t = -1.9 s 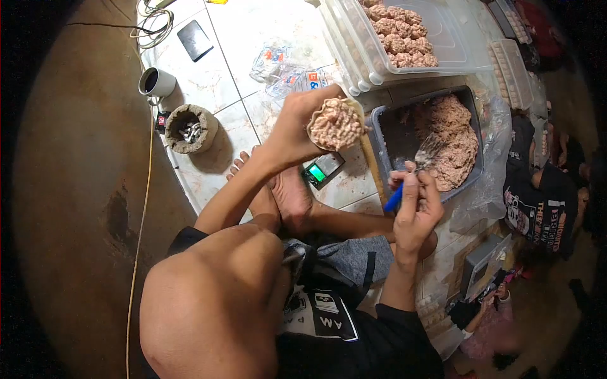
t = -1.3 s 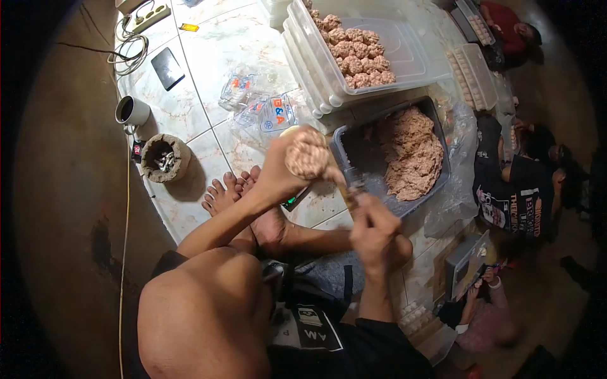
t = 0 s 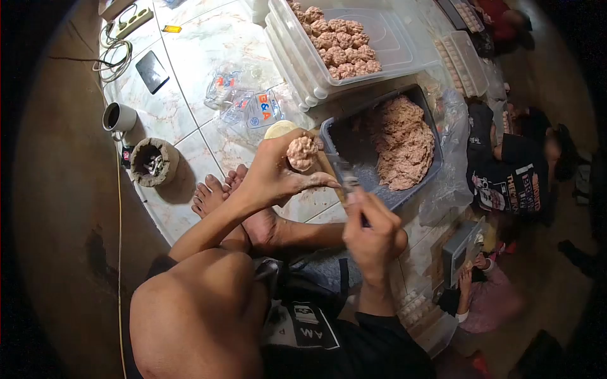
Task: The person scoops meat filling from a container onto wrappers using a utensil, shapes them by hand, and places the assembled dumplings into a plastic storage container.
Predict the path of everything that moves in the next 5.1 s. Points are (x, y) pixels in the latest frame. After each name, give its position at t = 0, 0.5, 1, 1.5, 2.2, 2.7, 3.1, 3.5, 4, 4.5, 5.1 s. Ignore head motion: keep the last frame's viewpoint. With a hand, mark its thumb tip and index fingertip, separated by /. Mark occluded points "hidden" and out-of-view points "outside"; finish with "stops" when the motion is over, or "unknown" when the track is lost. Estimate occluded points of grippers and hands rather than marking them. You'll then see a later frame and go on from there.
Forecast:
blue-handled fork: (352, 188) (360, 186) (349, 197) (357, 204) (369, 198) (400, 172) (433, 179) (340, 205) (409, 187) (387, 183) (385, 187)
meat dumpling in round wrapper: (303, 153) (288, 155) (311, 168) (305, 173) (297, 168) (308, 176) (309, 181) (306, 185) (299, 174) (243, 142) (301, 163)
left hand: (332, 179)/(312, 156) (314, 172)/(303, 155) (309, 183)/(301, 166) (321, 191)/(313, 183) (322, 192)/(312, 181) (317, 197)/(314, 177) (329, 203)/(314, 189) (314, 198)/(309, 185) (317, 189)/(307, 170) (288, 148)/(268, 150) (320, 196)/(309, 131)
right hand: (356, 198)/(356, 192) (362, 194)/(363, 190) (350, 194)/(351, 196) (366, 210)/(365, 211) (372, 200)/(375, 203) (407, 175)/(403, 179) (435, 183)/(436, 190) (348, 211)/(351, 212) (411, 191)/(407, 193) (394, 186)/(395, 189) (306, 189)/(325, 143)

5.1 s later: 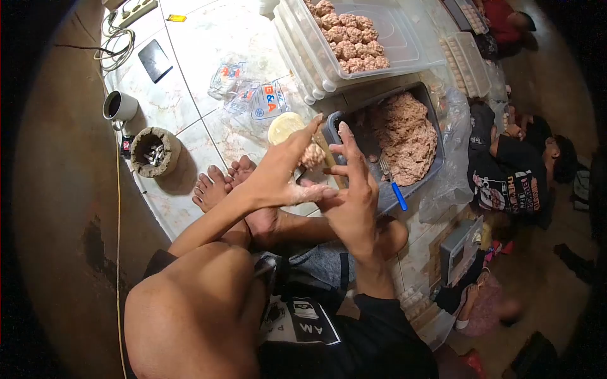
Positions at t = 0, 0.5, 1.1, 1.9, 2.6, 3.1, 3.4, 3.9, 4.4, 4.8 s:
blue-handled fork: (393, 184) (393, 184) (392, 178) hidden hidden hidden hidden (351, 151) (339, 166) (348, 170)
meat dumpling in round wrapper: (311, 154) (294, 174) (298, 170) stops
meat dumpling in round wrapper: hidden (290, 129) (266, 111) (302, 156) (298, 154) (287, 147) (293, 150) (292, 146) (313, 142) (287, 134)
left hand: (328, 189)/(319, 122) (294, 141)/(289, 122) (259, 92)/(268, 94) (308, 137)/(320, 145) (303, 136)/(315, 142) (289, 128)/(300, 126) (297, 131)/(307, 128) (287, 125)/(301, 125) (287, 110)/(332, 123) (256, 109)/(297, 117)
right hand: (315, 181)/(336, 136) (290, 180)/(291, 161) (380, 187)/(386, 187) (381, 126)/(380, 135) (377, 145)/(382, 139) (380, 160)/(382, 160) (375, 146)/(377, 143) (347, 151)/(345, 147) (337, 169)/(336, 163) (350, 181)/(350, 172)

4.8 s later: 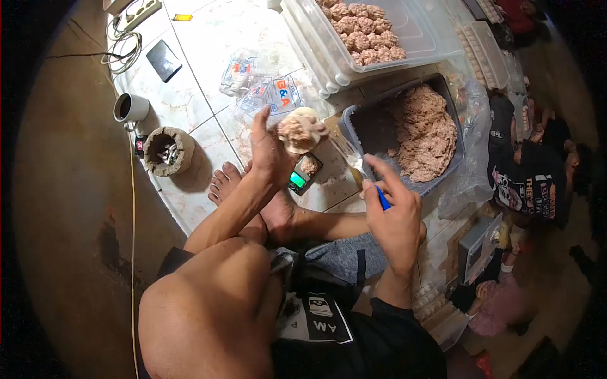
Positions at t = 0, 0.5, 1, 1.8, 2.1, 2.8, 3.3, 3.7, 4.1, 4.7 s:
blue-handled fork: (361, 171) (357, 168) (397, 170) (353, 176) (350, 175) (396, 158) (374, 164) (369, 163) (353, 177) (362, 182)
meat dumpling in round wrapper: (300, 131) (317, 151) (307, 145) (329, 155) (318, 148) (308, 193) (323, 192) (322, 151) (330, 171) (341, 145)
left hand: (266, 106)/(311, 112) (300, 118)/(331, 130) (292, 117)/(320, 124) (313, 120)/(345, 141) (292, 114)/(325, 122) (305, 120)/(351, 141) (301, 124)/(329, 122) (333, 163)/(327, 140) (336, 181)/(342, 159) (353, 189)/(350, 126)
right hand: (365, 181)/(365, 170) (364, 180)/(364, 173) (400, 170)/(402, 166) (360, 187)/(361, 183) (357, 185)/(359, 183) (376, 172)/(375, 173) (354, 184)/(353, 182) (367, 175)/(363, 167) (358, 191)/(353, 183) (372, 195)/(371, 180)

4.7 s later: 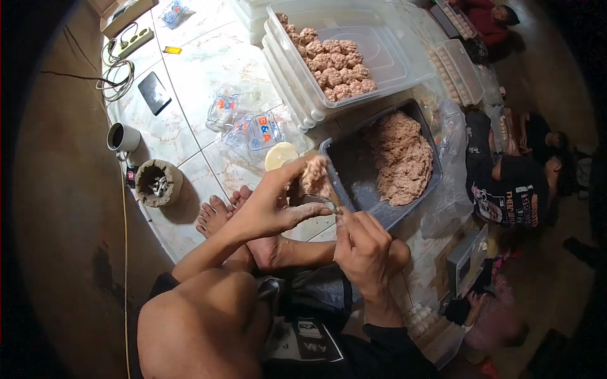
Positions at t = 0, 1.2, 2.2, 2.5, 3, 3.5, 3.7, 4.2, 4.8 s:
blue-handled fork: (337, 209) (356, 202) (342, 210) (333, 224) (321, 218) (371, 184) (370, 179) (355, 182) (355, 182)
meat dumpling in round wrapper: (290, 198) (290, 198) (290, 198) (290, 198) (290, 198) (290, 198) (296, 185) (317, 133) (365, 27)
meat dumpling in round wrapper: (315, 177) (295, 177) (303, 192) (295, 196) (306, 192) (264, 158) (254, 197) (268, 216) (278, 192)
left hand: (328, 216)/(323, 159) (320, 203)/(304, 179) (314, 209)/(307, 197) (318, 216)/(307, 200) (308, 192)/(310, 173) (293, 162)/(274, 156) (292, 186)/(269, 190) (297, 205)/(275, 211) (300, 206)/(281, 201)
right hand: (347, 221)/(346, 207) (354, 214)/(354, 216) (345, 214)/(350, 214) (339, 229)/(343, 224) (327, 224)/(332, 224) (381, 187)/(381, 192) (374, 186)/(375, 186) (288, 203)/(288, 193) (355, 35)/(355, 12)

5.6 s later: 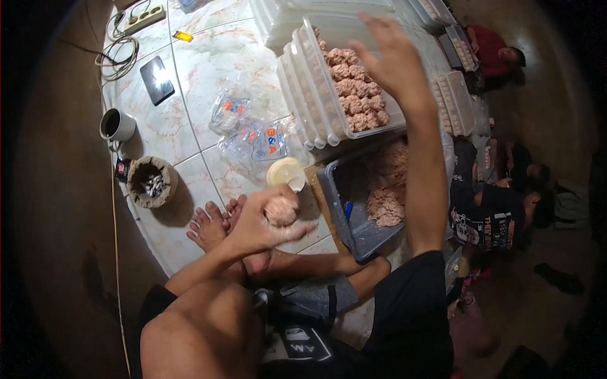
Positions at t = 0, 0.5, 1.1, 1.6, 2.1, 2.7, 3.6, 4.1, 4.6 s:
blue-handled fork: (349, 202) (349, 202) (349, 202) (349, 202) (349, 202) (349, 202) hidden hidden (354, 224)
meat dumpling in round wrapper: (281, 210) (305, 208) (371, 52) (364, 58) stops
meat dumpling in round wrapper: hidden hidden hidden hidden hidden (305, 179) (301, 181) (310, 185) (332, 197)
left hand: (314, 224)/(295, 210) (308, 233)/(294, 162) (289, 195)/(287, 177) (290, 196)/(287, 181) (295, 205)/(292, 194) (305, 207)/(299, 193) (302, 181)/(296, 180) (313, 164)/(320, 161) (332, 185)/(336, 180)
right hand: (356, 38)/(365, 24) (327, 221)/(320, 198) (358, 31)/(365, 50) (362, 31)/(361, 46) (379, 32)/(370, 48) (418, 81)/(426, 75) (381, 179)/(385, 180) (393, 173)/(393, 175) (358, 229)/(354, 225)

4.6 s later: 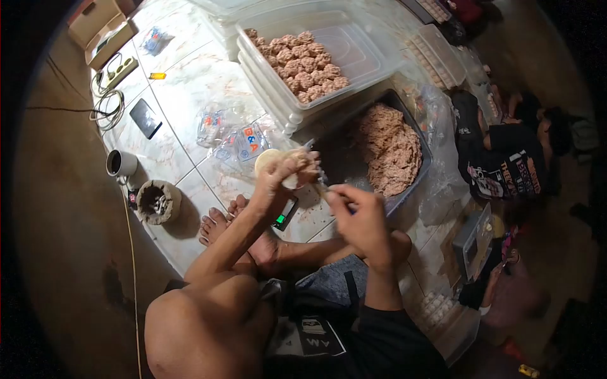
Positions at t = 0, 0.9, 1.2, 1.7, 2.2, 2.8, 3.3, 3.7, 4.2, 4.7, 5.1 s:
blue-handled fork: (324, 189) (303, 186) (292, 193) (349, 169) (314, 206) (323, 197) (328, 195) (334, 190) (313, 215) (338, 186) (315, 209)
meat dumpling in round wrapper: (299, 169) (271, 177) (285, 177) (314, 202) (293, 183) (268, 166) (279, 184) (277, 175) (278, 187) (280, 188) (285, 183)
left hand: (293, 156)/(302, 153) (234, 149)/(279, 156) (246, 148)/(292, 161) (283, 172)/(315, 187) (301, 193)/(292, 170) (314, 189)/(284, 157) (309, 199)/(295, 184) (311, 192)/(293, 173) (304, 194)/(289, 189) (302, 199)/(294, 186) (292, 182)/(287, 170)
right hand: (333, 194)/(331, 192) (318, 199)/(313, 189) (305, 203)/(301, 193) (333, 186)/(333, 195) (317, 210)/(309, 198) (332, 214)/(325, 201) (338, 205)/(332, 200) (338, 206)/(338, 207) (327, 218)/(328, 213) (346, 196)/(349, 198) (323, 215)/(329, 216)

